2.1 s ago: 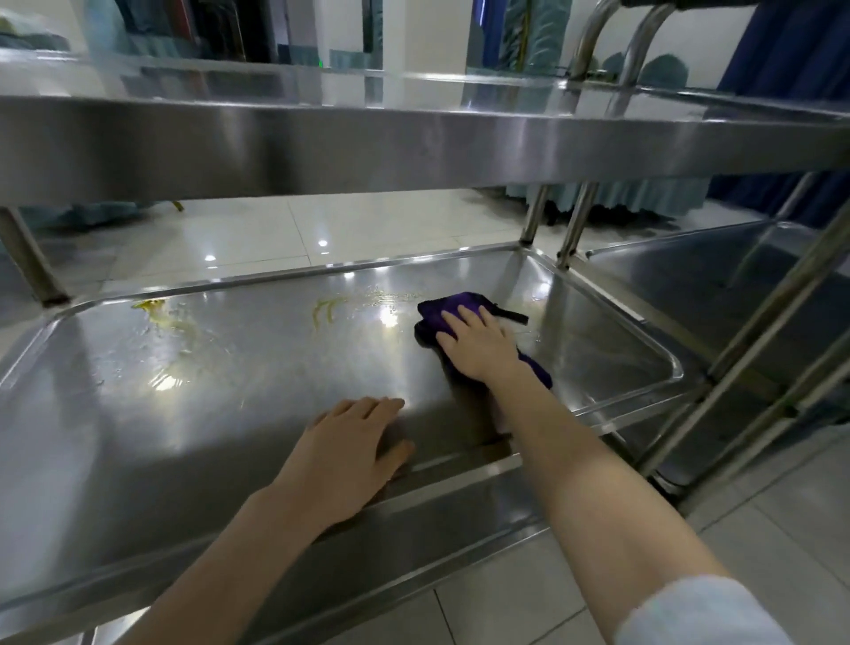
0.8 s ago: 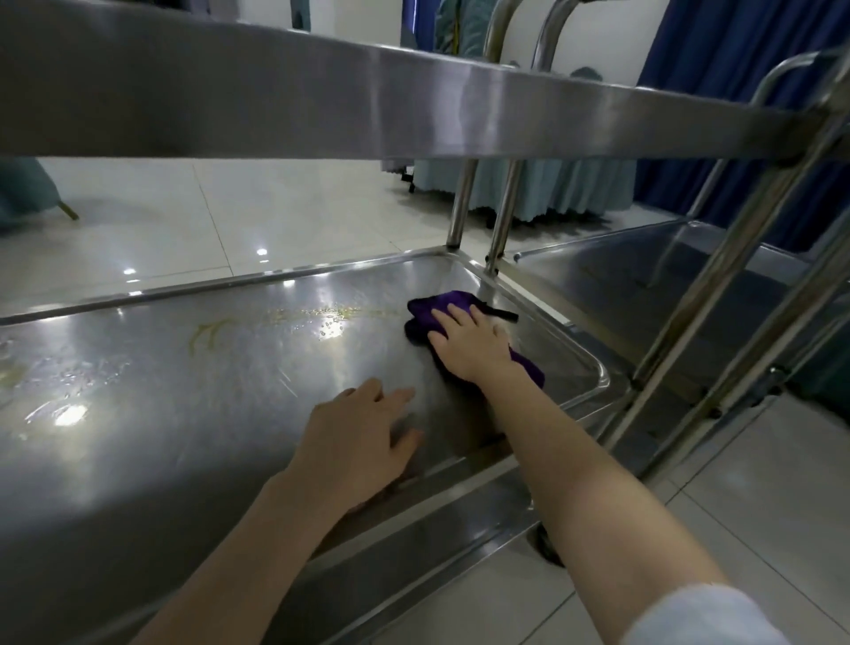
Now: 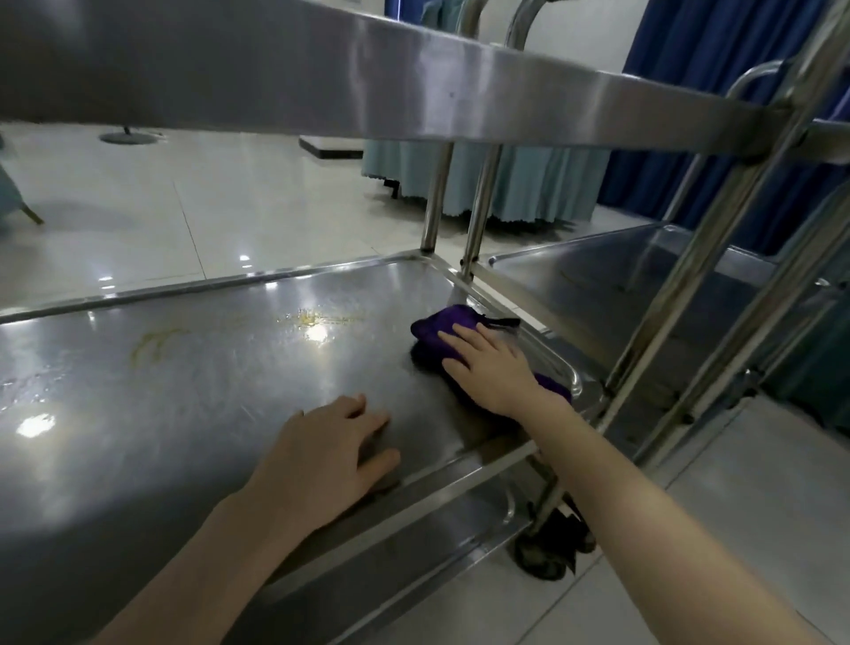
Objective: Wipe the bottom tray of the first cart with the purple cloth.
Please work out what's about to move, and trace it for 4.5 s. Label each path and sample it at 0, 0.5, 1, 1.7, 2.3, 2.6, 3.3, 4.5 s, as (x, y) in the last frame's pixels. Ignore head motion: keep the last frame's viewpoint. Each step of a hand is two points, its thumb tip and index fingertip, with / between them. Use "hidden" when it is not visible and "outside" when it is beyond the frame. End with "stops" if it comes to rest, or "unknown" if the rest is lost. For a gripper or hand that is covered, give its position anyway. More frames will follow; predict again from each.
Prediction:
purple cloth: (471, 346) (490, 323) (503, 328) (469, 345) (398, 405) (410, 375) (361, 324) outside
left hand: (399, 447)/(392, 399) (399, 448)/(391, 401) (397, 446)/(389, 393) (322, 465)/(330, 426) (272, 499)/(291, 451) (143, 531)/(174, 478) (58, 514)/(86, 470) outside
right hand: (446, 359)/(441, 333) (468, 327)/(469, 305) (482, 328)/(484, 307) (438, 358)/(437, 330) (363, 430)/(362, 385) (381, 391)/(385, 356) (333, 335)/(347, 312) outside

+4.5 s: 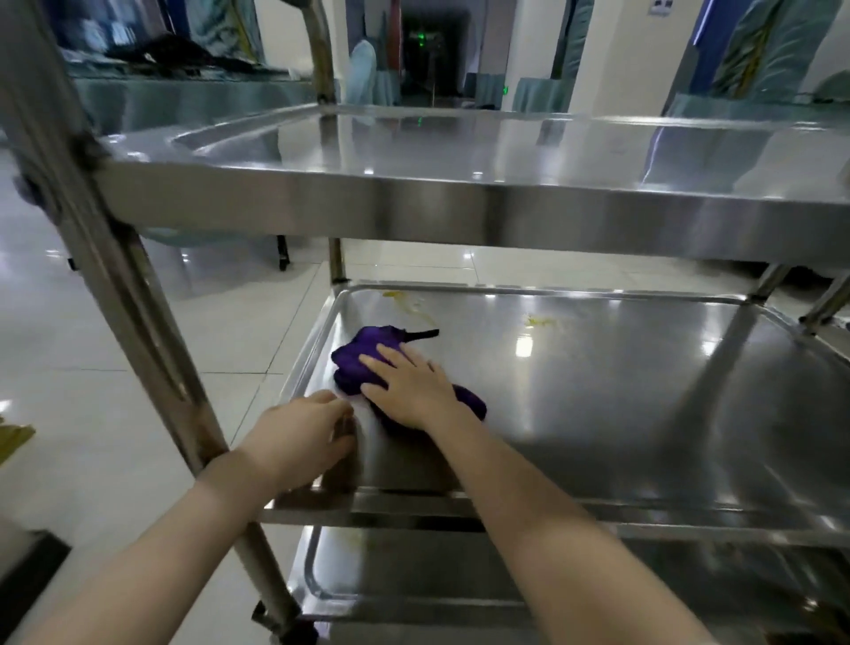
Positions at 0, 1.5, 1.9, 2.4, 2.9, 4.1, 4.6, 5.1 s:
purple cloth: (388, 364) (326, 388) (360, 443) (416, 376) (598, 384) (522, 501) hidden hidden
left hand: (355, 432)/(357, 414) (316, 394)/(310, 358) (318, 389)/(314, 355) (360, 444)/(346, 390) (373, 452)/(373, 403) (410, 471)/(396, 457) unknown
right hand: (367, 384)/(365, 354) (316, 421)/(302, 389) (333, 481)/(307, 452) (387, 391)/(385, 362) (566, 387)/(576, 361) (512, 550)/(490, 507) unknown

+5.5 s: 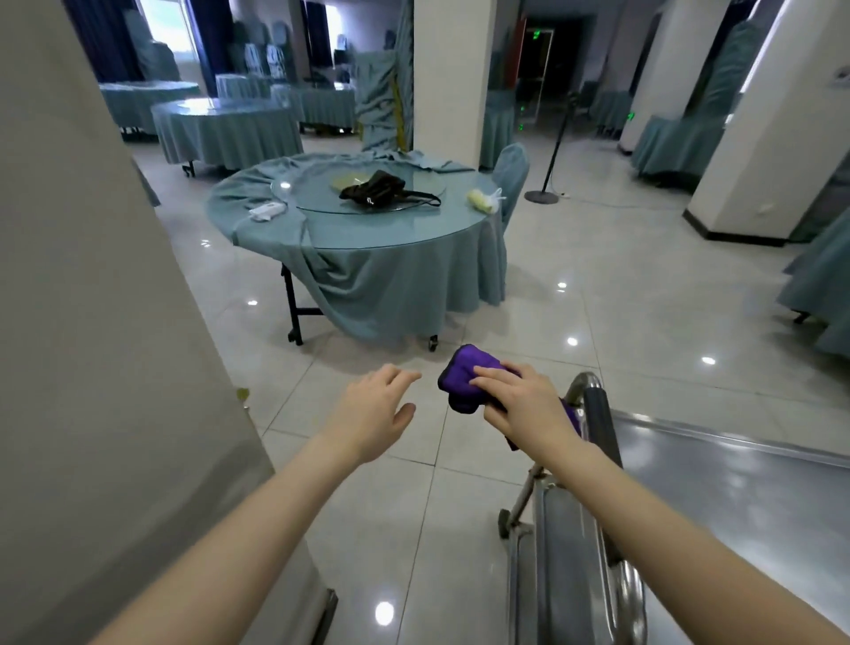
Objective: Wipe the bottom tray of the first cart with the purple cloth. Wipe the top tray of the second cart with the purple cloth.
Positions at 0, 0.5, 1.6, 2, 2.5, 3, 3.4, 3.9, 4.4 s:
purple cloth: (485, 383) (494, 273) (732, 302) (783, 346) (726, 382) (725, 411) (677, 462) (673, 524) (649, 563)
left hand: (414, 400)/(419, 368) (432, 271)/(438, 262) (691, 249)/(702, 252) (806, 291)/(823, 299) (839, 364)/outside (830, 423)/(839, 441) (738, 478)/(740, 493) (718, 528)/(738, 559) (730, 544)/(755, 565)
right hand: (489, 402)/(472, 380) (494, 284)/(488, 274) (722, 304)/(737, 303) (763, 342)/(789, 351) (717, 373)/(731, 388) (722, 402)/(729, 420) (676, 453)/(680, 469) (687, 524)/(692, 545) (671, 569)/(668, 590)

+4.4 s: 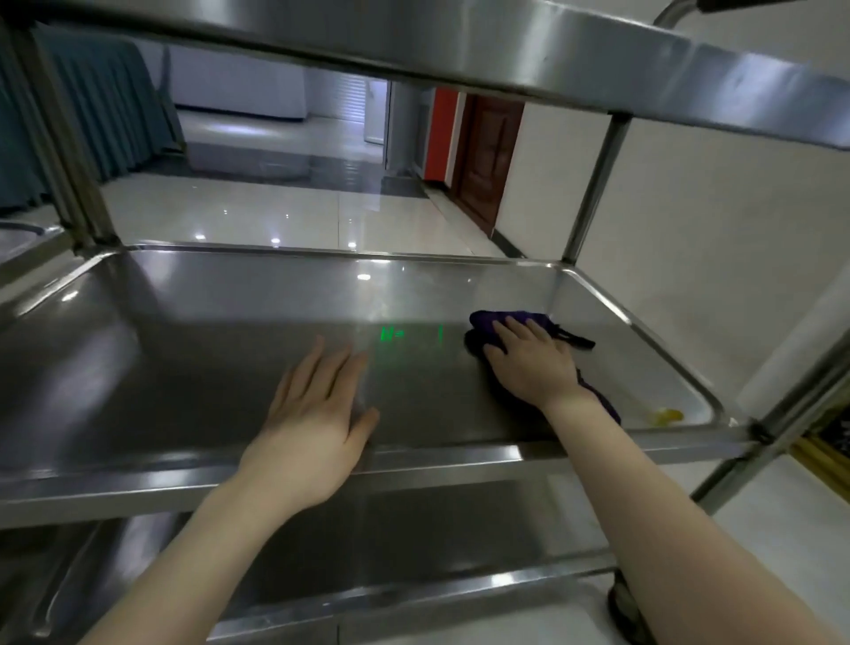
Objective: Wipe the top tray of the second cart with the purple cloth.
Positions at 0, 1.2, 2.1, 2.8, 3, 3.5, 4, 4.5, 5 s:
purple cloth: (521, 348) (558, 381) (627, 395) (625, 353) (476, 389) (392, 371) (416, 343) (461, 322) (9, 412)
left hand: (373, 404)/(362, 342) (507, 383)/(505, 341) (558, 409)/(557, 380) (450, 440)/(437, 413) (433, 446)/(426, 405) (302, 452)/(308, 401) (169, 434)/(181, 357) outside outside
right hand: (491, 343)/(495, 320) (541, 397)/(522, 358) (627, 403)/(609, 368) (593, 348)/(594, 328) (458, 409)/(443, 365) (354, 384)/(350, 348) (380, 341)/(385, 315) (428, 324)/(435, 310) outside

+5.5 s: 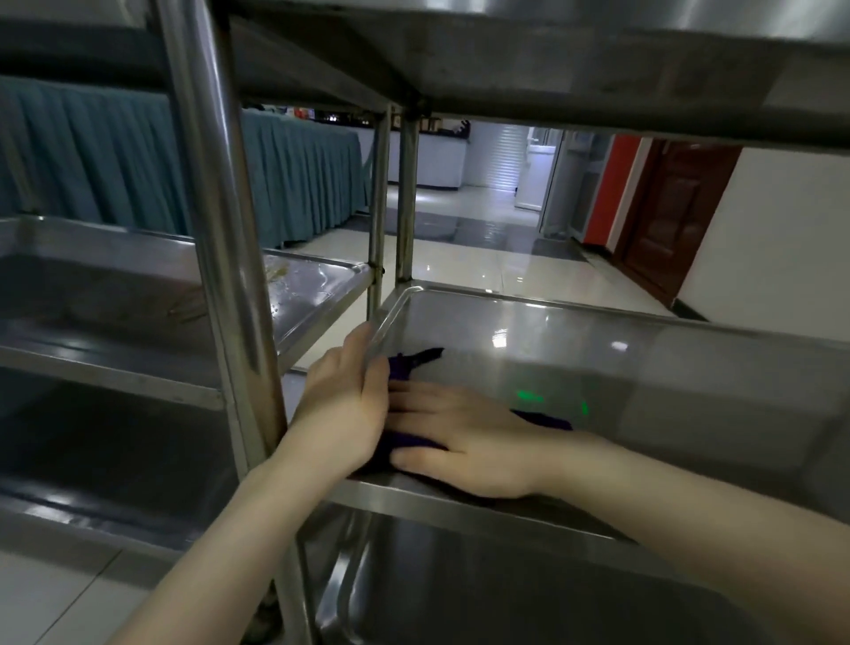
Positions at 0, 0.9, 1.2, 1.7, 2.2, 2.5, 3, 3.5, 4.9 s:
purple cloth: (418, 412) (490, 323) (525, 424) (575, 347) (645, 343) (755, 453) (803, 431) (836, 386) outside
left hand: (378, 351)/(379, 316) (428, 400)/(433, 360) (433, 402)/(432, 357) (527, 416)/(512, 364) (653, 452)/(614, 397) (653, 463)/(615, 407) (783, 510)/(728, 454) outside/(825, 461) (773, 515)/(709, 446)
right hand: (392, 448)/(363, 410) (472, 329)/(470, 312) (516, 450)/(483, 401) (564, 361)/(553, 337) (628, 351)/(617, 332) (751, 487)/(702, 427) (793, 451)/(755, 406) (815, 385)/(801, 362) outside

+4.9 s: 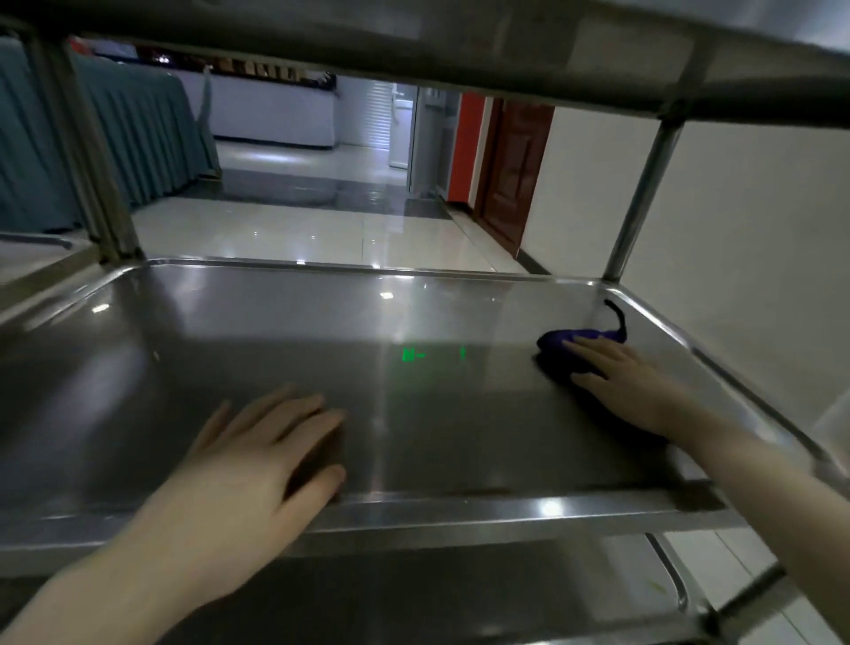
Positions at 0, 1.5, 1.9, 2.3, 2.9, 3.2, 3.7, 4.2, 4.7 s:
purple cloth: (590, 356) outside (125, 581) (77, 640) (130, 631) (185, 535) (263, 489) (316, 489) (326, 551)
left hand: (336, 471)/(348, 403) outside outside outside outside outside outside/(175, 625) outside/(237, 628) outside/(263, 602)
right hand: (573, 368)/(563, 336) outside/(193, 636) (69, 606)/(80, 563) outside/(22, 639) outside/(74, 636) (141, 556)/(147, 520) (231, 501)/(242, 472) (291, 501)/(297, 472) (306, 569)/(302, 533)

